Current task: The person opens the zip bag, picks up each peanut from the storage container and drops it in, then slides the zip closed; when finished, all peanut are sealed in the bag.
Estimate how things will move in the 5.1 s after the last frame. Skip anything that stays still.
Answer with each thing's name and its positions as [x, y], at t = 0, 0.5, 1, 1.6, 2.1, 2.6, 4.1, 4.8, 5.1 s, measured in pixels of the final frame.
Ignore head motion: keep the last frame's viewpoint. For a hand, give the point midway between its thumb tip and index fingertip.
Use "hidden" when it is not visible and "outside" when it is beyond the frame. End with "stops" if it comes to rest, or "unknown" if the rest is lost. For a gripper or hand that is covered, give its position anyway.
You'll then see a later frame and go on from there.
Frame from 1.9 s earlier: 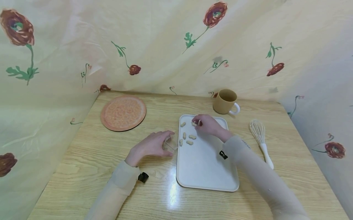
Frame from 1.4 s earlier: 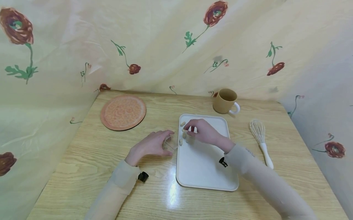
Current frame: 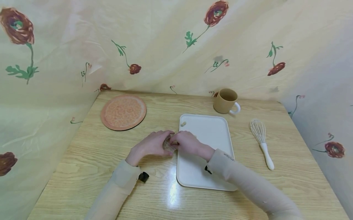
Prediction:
right hand: [176, 147] [176, 145] [185, 131] [192, 122] [190, 123] [191, 124] [179, 146] [176, 147] [176, 146]

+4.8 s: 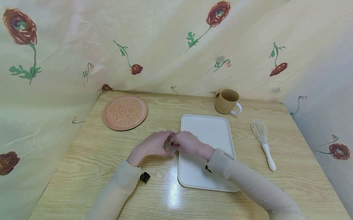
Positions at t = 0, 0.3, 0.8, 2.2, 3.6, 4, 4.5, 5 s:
peanut in shell: hidden hidden hidden [194, 137] [183, 139] [177, 143] hidden hidden
right hand: [178, 148] [177, 147] [186, 136] [199, 138] [190, 140] [183, 144] [180, 148] [178, 149]

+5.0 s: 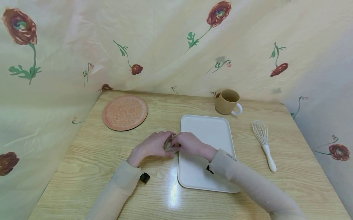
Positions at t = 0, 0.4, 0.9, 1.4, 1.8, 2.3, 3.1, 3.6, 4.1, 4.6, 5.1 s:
peanut in shell: [191, 143] [191, 143] [191, 143] [191, 143] [191, 143] [191, 143] [191, 142] [184, 140] [175, 144] hidden hidden
right hand: [178, 150] [178, 149] [185, 140] [194, 137] [197, 142] [196, 144] [196, 143] [191, 142] [181, 146] [178, 147] [176, 146]

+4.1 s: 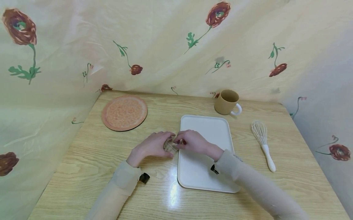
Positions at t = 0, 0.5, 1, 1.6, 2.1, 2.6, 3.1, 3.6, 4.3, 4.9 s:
right hand: [180, 146] [178, 147] [176, 146] [180, 145] [192, 134] [192, 136] [193, 137] [193, 137] [190, 141] [181, 148]

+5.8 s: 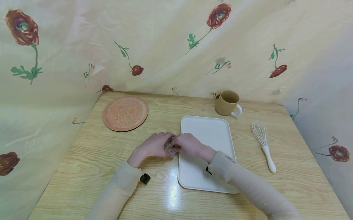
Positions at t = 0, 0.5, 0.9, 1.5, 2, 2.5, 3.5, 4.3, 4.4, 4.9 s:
right hand: [179, 150] [180, 147] [188, 141] [189, 142] [190, 144] [192, 142] [182, 146] [181, 148] [181, 147] [185, 140]

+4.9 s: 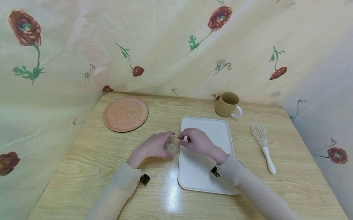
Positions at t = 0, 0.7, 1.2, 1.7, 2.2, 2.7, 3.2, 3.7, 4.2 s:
clear plastic zip bag: [170, 147] [170, 145] [170, 145] [165, 156] [166, 159] [167, 158] stops
right hand: [185, 141] [183, 144] [181, 147] [185, 145] [185, 143] [185, 141] [181, 139] stops

